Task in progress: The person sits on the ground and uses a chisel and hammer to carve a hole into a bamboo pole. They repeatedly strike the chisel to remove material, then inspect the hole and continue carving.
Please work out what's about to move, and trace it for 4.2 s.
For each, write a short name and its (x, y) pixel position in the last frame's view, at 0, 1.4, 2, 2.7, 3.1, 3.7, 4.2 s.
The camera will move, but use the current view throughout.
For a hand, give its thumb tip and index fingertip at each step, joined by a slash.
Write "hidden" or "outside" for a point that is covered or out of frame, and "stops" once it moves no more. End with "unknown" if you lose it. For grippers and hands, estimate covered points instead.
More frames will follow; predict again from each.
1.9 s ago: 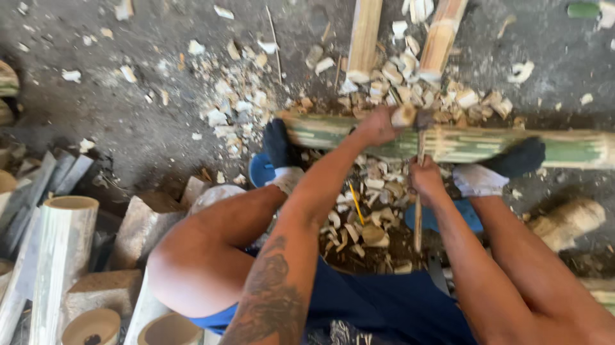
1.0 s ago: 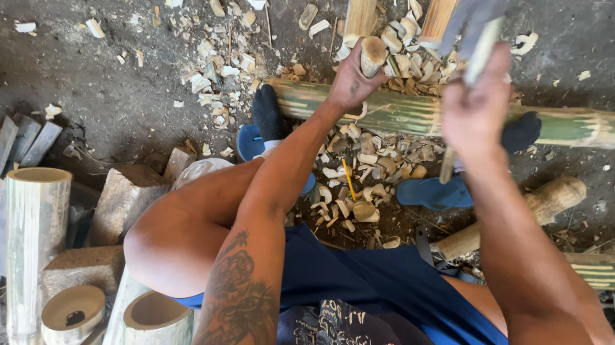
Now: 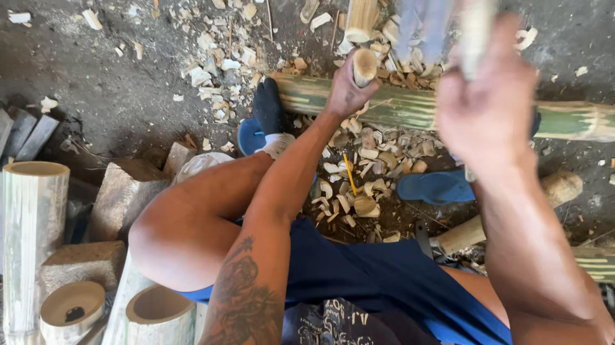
claw hammer with wooden handle: (471, 48) (423, 77) (417, 70) (372, 94) (489, 47) (441, 37) (388, 110)
chisel with wooden handle: (362, 71) (353, 64) (350, 70) (345, 88) (347, 81) stops
left hand: (376, 79)/(368, 53) (372, 70)/(360, 46) (368, 78)/(356, 55) (370, 87)/(355, 62) (362, 86)/(352, 71) (361, 83)/(351, 70) (363, 90)/(364, 78)
right hand: (456, 79)/(459, 57) (419, 106)/(421, 96) (412, 98)/(416, 79) (392, 118)/(396, 96) (410, 68)/(419, 46) (425, 79)/(437, 64) (388, 128)/(388, 124)

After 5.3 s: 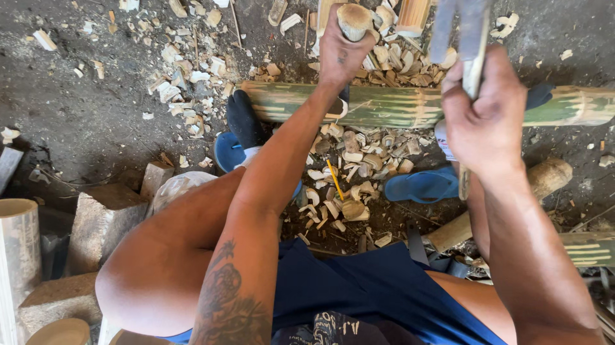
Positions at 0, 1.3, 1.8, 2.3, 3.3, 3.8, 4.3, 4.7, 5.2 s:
claw hammer with wooden handle: (472, 72) (411, 28) (379, 89) (413, 114) (498, 18) (408, 30) (386, 95) (416, 111) (449, 105)
chisel with wooden handle: (352, 31) (358, 52) (353, 89) (326, 45) (354, 66) (353, 63) (348, 83) (333, 60) (350, 63)
left hand: (370, 31)/(357, 11) (372, 56)/(359, 36) (372, 83)/(350, 53) (345, 49)/(331, 29) (370, 74)/(355, 51) (373, 71)/(360, 52) (369, 84)/(353, 66) (352, 64)/(332, 43) (368, 65)/(363, 46)
right hand: (460, 86)/(458, 84) (429, 65)/(436, 47) (388, 111)/(396, 88) (412, 134)/(416, 127) (485, 64)/(498, 40) (429, 85)/(438, 60) (393, 121)/(402, 107) (417, 133)/(419, 126) (447, 126)/(448, 117)

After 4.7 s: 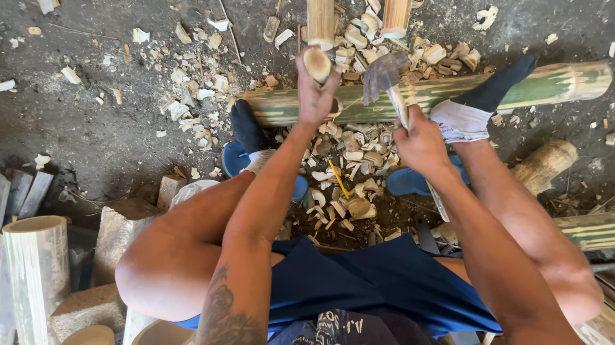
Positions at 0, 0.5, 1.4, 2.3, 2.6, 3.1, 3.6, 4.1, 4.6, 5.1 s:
claw hammer with wooden handle: (400, 107) (423, 96) (409, 83) (379, 112) (397, 111) (414, 95) (388, 73) (392, 79) (372, 103) (377, 116)
chisel with wooden handle: (318, 69) (333, 70) (345, 87) (309, 83) (327, 69) (340, 74) (344, 87) (344, 99) (342, 108) (345, 110)
left hand: (336, 72)/(315, 54) (350, 71)/(343, 53) (365, 94)/(356, 74) (333, 76)/(313, 70) (350, 71)/(334, 49) (363, 74)/(354, 60) (365, 88)/(360, 74) (364, 100)/(361, 85) (359, 117)/(356, 104) (364, 113)/(360, 89)
right hand: (403, 129)/(405, 122) (424, 116)/(423, 107) (406, 102)/(416, 79) (385, 134)/(391, 121) (399, 132)/(402, 124) (417, 120)/(417, 112) (411, 108)/(413, 90) (414, 118)/(418, 101) (392, 133)/(400, 117) (386, 138)/(393, 125)

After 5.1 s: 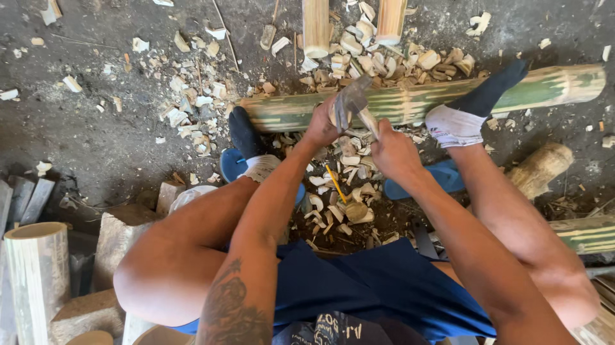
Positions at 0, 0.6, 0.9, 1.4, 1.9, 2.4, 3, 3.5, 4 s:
claw hammer with wooden handle: (367, 119) (386, 120) (382, 117) (372, 119) (365, 115) (361, 112) (311, 99) (321, 104) (339, 126)
chisel with wooden handle: (336, 115) (311, 92) (297, 52) (280, 85) (284, 87) (285, 87) (292, 104) (306, 110) (317, 126)
left hand: (354, 117)/(349, 93) (332, 80)/(294, 77) (318, 49)/(284, 35) (299, 73)/(285, 69) (303, 79)/(290, 75) (300, 79)/(287, 74) (309, 92)/(291, 81) (326, 99)/(308, 87) (341, 118)/(333, 102)
right hand: (376, 141)/(383, 128) (388, 137)/(388, 127) (382, 133)/(384, 126) (373, 138)/(372, 133) (368, 136)/(366, 130) (362, 133)/(362, 125) (337, 110)/(334, 93) (345, 111)/(343, 96) (355, 139)/(359, 127)

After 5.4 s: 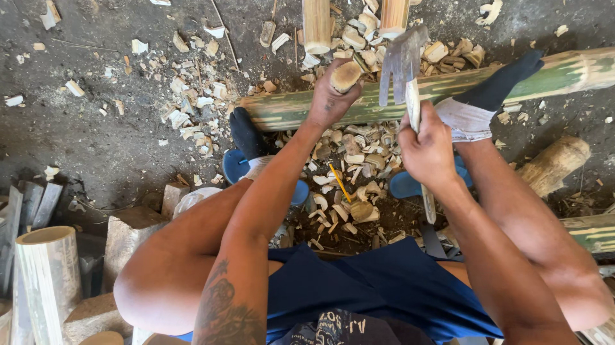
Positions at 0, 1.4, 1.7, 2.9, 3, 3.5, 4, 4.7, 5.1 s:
claw hammer with wooden handle: (412, 103) (370, 84) (364, 116) (365, 61) (348, 75) (345, 79) (348, 101) (378, 84) (333, 80)
chisel with wooden handle: (343, 80) (339, 115) (333, 116) (313, 67) (312, 71) (322, 85) (324, 98) (296, 81) (293, 88)
left hand: (361, 86)/(356, 67) (357, 118)/(351, 102) (356, 114)/(352, 104) (340, 72)/(331, 55) (336, 75)/(330, 57) (342, 88)/(336, 74) (330, 90)/(330, 78) (313, 67)/(303, 70) (322, 81)/(304, 70)
right hand: (410, 126)/(409, 120) (394, 119)/(399, 101) (382, 130)/(388, 116) (377, 94)/(379, 70) (368, 100)/(370, 74) (365, 101)/(370, 80) (363, 119)/(369, 100) (382, 108)/(386, 97) (356, 100)/(357, 84)

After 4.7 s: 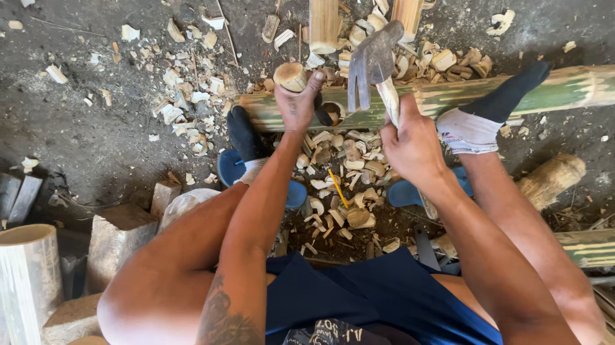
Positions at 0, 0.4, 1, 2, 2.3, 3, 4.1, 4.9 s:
claw hammer with wooden handle: (388, 98) (341, 90) (361, 116) (410, 120) (382, 124) (390, 140) (390, 67) (352, 93)
chisel with wooden handle: (300, 85) (296, 92) (321, 112) (338, 112) (303, 91) (341, 141) (330, 87) (331, 96)
left hand: (319, 72)/(308, 74) (326, 87)/(309, 74) (347, 104)/(332, 94) (358, 120)/(353, 106) (334, 97)/(326, 92) (358, 147)/(359, 133) (352, 87)/(348, 75) (357, 94)/(349, 80)
right hand: (391, 123)/(396, 112) (365, 112)/(366, 96) (380, 135)/(383, 114) (402, 139)/(412, 115) (391, 147)/(397, 126) (387, 159)/(398, 141) (389, 89)/(394, 67) (386, 124)/(388, 109)

